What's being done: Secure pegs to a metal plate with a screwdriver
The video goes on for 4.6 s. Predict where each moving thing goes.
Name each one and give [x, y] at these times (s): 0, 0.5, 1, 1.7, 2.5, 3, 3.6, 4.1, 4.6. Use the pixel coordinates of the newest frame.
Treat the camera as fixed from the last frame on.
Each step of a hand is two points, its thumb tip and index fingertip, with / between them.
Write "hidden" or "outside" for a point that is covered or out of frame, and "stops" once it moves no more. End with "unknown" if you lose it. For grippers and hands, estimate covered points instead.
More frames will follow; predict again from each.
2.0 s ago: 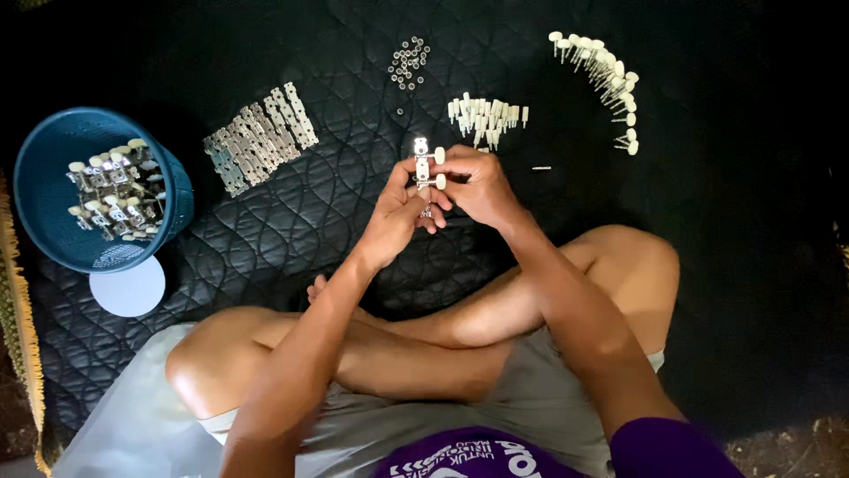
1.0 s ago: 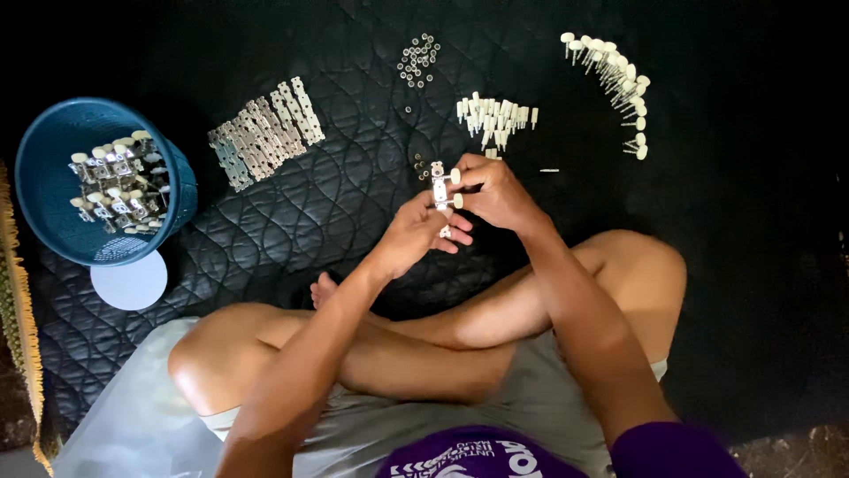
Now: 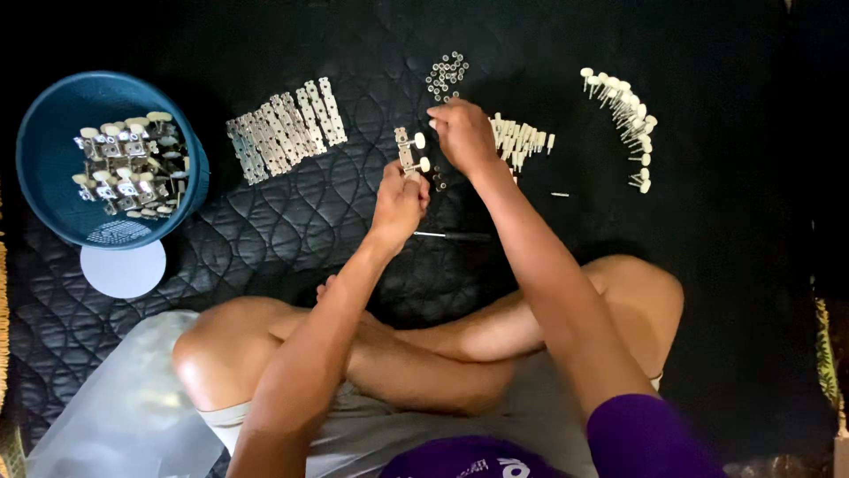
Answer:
metal tuner plate with white pegs: [406, 159] [418, 161] [448, 185] [446, 187] [446, 187] [428, 173] [410, 158] [417, 167] [420, 168]
black-handled screwdriver: [454, 235] [454, 235] [454, 235] [454, 235] [454, 235] [454, 235] [487, 181] [474, 187] [472, 189]
left hand: [413, 178]/[420, 172] [419, 179]/[423, 167] [441, 200]/[445, 189] [444, 207]/[444, 191] [441, 202]/[444, 189] [425, 191]/[434, 184] [414, 178]/[419, 165] [414, 185]/[422, 170] [419, 185]/[424, 169]
right hand: [437, 120]/[427, 116] [468, 154]/[462, 148] [467, 191]/[458, 186] [454, 192]/[445, 192] [454, 192]/[445, 188] [481, 202]/[475, 196] [504, 201]/[503, 192] [489, 197]/[475, 181] [486, 196]/[473, 182]

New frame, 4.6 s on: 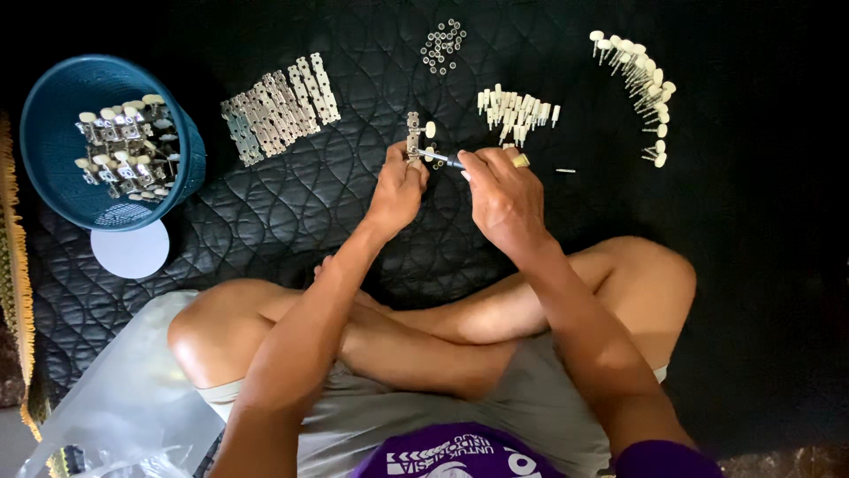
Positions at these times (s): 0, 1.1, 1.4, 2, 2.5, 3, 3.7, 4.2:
left hand: [411, 162]/[417, 146] [416, 169]/[406, 143] [396, 177]/[409, 163] [384, 182]/[403, 167] [404, 172]/[411, 152] [413, 168]/[398, 135] [412, 172]/[405, 139] [403, 177]/[410, 153]
right hand: [473, 171]/[459, 156] [456, 184]/[447, 170] [450, 185]/[460, 165] [460, 179]/[466, 169] [461, 177]/[462, 172] [453, 183]/[462, 164] [465, 173]/[461, 167] [453, 191]/[467, 171]

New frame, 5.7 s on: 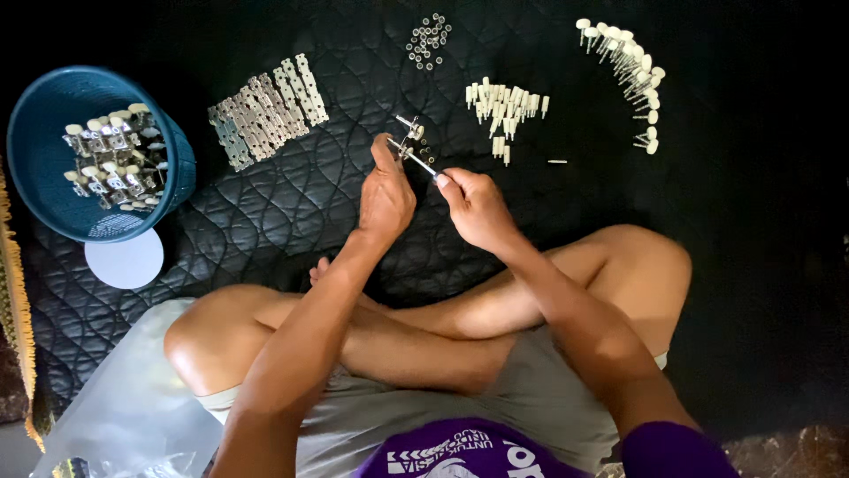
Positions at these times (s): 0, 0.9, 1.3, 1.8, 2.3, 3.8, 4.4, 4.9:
metal tuner plate with white pegs: [405, 145] [383, 131] [424, 158] [431, 171] [429, 170] [430, 168] [428, 170] [435, 165]
black-handled screwdriver: [436, 175] [443, 207] [454, 213] stops
tuning peg with white knob: [647, 146] [647, 146] [647, 146] [647, 146] [647, 146] [647, 145] [642, 148] [529, 147]
left hand: [406, 166]/[385, 126] [392, 148]/[392, 128] [434, 173]/[434, 152] [439, 170]/[445, 165] [437, 170]/[441, 166] [427, 160]/[441, 162] [425, 159]/[440, 158] [440, 173]/[445, 158]
right hand: [443, 181]/[435, 182] [448, 219]/[446, 203] [445, 165]/[445, 156] [445, 171]/[439, 178] [447, 169]/[442, 170] [653, 147]/[660, 140] [647, 156]/[656, 148] [535, 150]/[531, 136]

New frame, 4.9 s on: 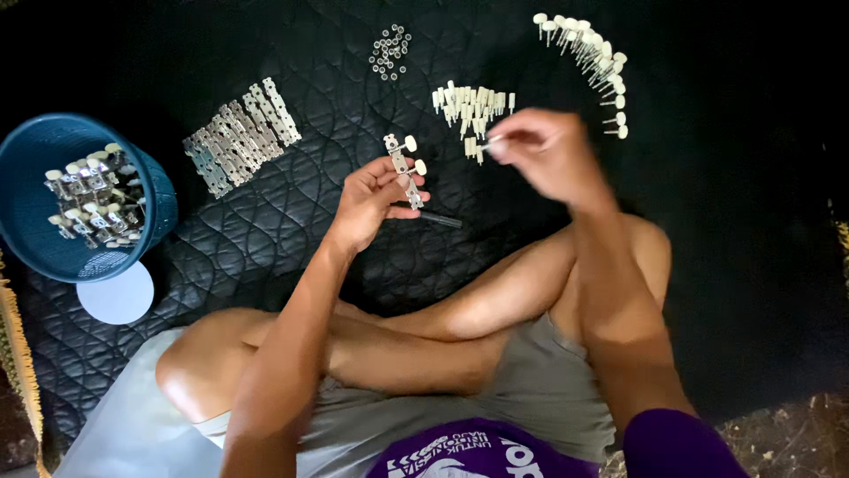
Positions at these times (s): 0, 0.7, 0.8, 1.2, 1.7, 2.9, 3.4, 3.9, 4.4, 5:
metal tuner plate with white pegs: [403, 171] [399, 169] [400, 168] [400, 171] [396, 174] [391, 161] stops
tuning peg with white knob: [492, 145] [418, 185] [418, 187] [413, 193] [412, 197] [411, 185] stops
left hand: [409, 178]/[413, 164] [403, 173]/[410, 160] [402, 172]/[411, 160] [402, 172]/[410, 162] [398, 179]/[404, 167] [398, 177]/[394, 153] stops
right hand: [497, 147]/[492, 134] [428, 186]/[420, 176] [426, 189]/[417, 181] [421, 190]/[406, 187] [419, 190]/[403, 193] [415, 184]/[406, 177] [411, 182]/[407, 187] [415, 176]/[415, 194] [498, 142]/[502, 137] [534, 165]/[537, 159]

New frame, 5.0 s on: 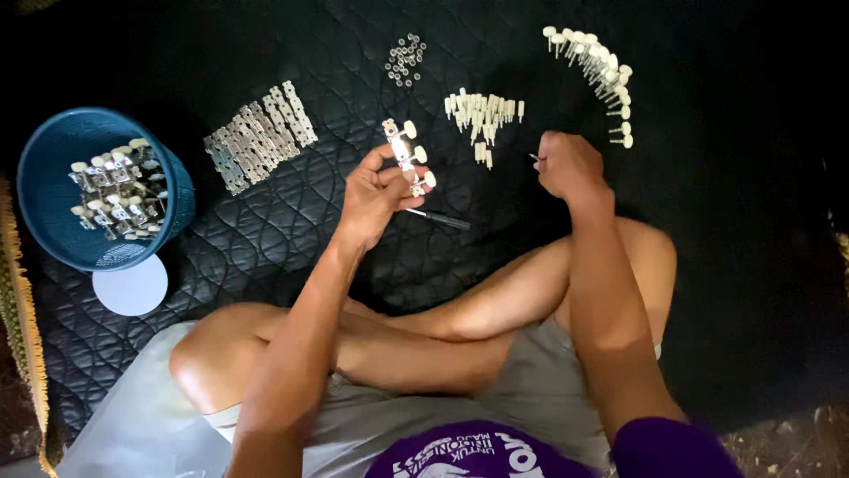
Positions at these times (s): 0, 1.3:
right hand: [542, 170]/[545, 164] [427, 185]/[419, 180]

